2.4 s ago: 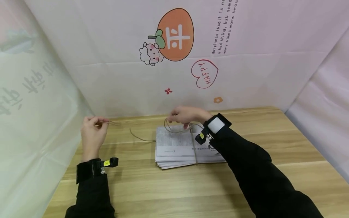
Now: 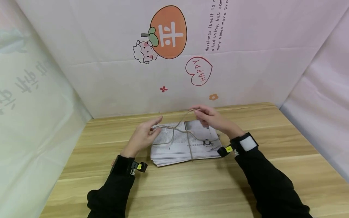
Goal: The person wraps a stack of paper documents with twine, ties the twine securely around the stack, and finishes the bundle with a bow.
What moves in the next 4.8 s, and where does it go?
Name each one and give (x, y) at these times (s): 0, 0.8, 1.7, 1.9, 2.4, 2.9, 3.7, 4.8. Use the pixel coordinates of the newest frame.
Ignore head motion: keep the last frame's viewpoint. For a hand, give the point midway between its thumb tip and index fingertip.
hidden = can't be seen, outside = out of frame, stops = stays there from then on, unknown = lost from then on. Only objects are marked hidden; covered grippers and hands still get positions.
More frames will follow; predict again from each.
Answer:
brown jute twine: (179, 129) (186, 130) (187, 130) (187, 130) (187, 130) (187, 131) (187, 130) (188, 133)
left hand: (166, 124) (170, 130) (167, 127) (167, 127) (166, 129) (168, 130) (170, 132) (175, 127)
right hand: (195, 112) (222, 117) (224, 121) (224, 121) (224, 122) (223, 123) (223, 123) (220, 131)

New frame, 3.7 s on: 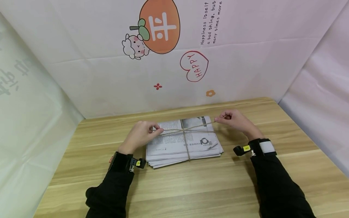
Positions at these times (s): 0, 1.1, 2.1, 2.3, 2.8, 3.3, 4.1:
left hand: (165, 132) (170, 127) (166, 120) (163, 126) (159, 146) (165, 137) (162, 128)
right hand: (221, 121) (218, 129) (219, 131) (219, 126) (217, 122) (212, 124) (219, 126)

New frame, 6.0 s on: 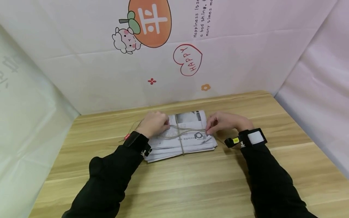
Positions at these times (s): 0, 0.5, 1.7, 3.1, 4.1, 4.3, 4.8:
left hand: (171, 126) (174, 119) (172, 118) (174, 123) (182, 132) (178, 132) (179, 127)
right hand: (211, 133) (208, 126) (205, 122) (212, 121) (212, 115) stops

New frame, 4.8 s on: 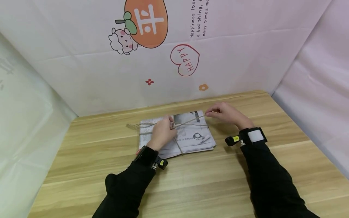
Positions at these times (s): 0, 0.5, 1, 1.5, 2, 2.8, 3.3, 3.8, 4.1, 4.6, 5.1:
brown jute twine: (177, 126) (176, 126) (176, 126) (180, 127) (181, 124) (177, 129) (177, 131) (178, 128) (178, 129) (177, 134) (175, 134)
left hand: (177, 128) (176, 129) (175, 131) (188, 140) (187, 134) (184, 156) (169, 153) (163, 142) (162, 138) (156, 136) (164, 141)
right hand: (209, 115) (210, 116) (210, 116) (210, 116) (207, 114) (203, 115) (206, 124) (199, 118) (195, 121) (200, 128) (198, 125)

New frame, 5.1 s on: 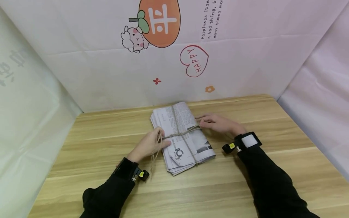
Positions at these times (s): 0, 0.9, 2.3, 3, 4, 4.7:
left hand: (170, 141) (168, 138) (155, 114) (153, 111) (158, 114) (161, 121)
right hand: (204, 126) (206, 131) (203, 113) (198, 117) (194, 125) (193, 129)

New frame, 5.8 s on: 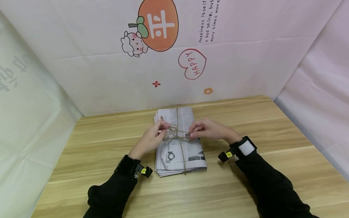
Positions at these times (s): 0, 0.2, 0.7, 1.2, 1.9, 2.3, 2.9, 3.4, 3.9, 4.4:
left hand: (171, 130) (172, 135) (176, 136) (177, 139) (177, 134) (177, 127) (174, 124) (175, 120) (172, 122) (169, 123)
right hand: (194, 135) (194, 135) (194, 134) (193, 134) (191, 130) (187, 125) (185, 126) (185, 126) (186, 121) (192, 120)

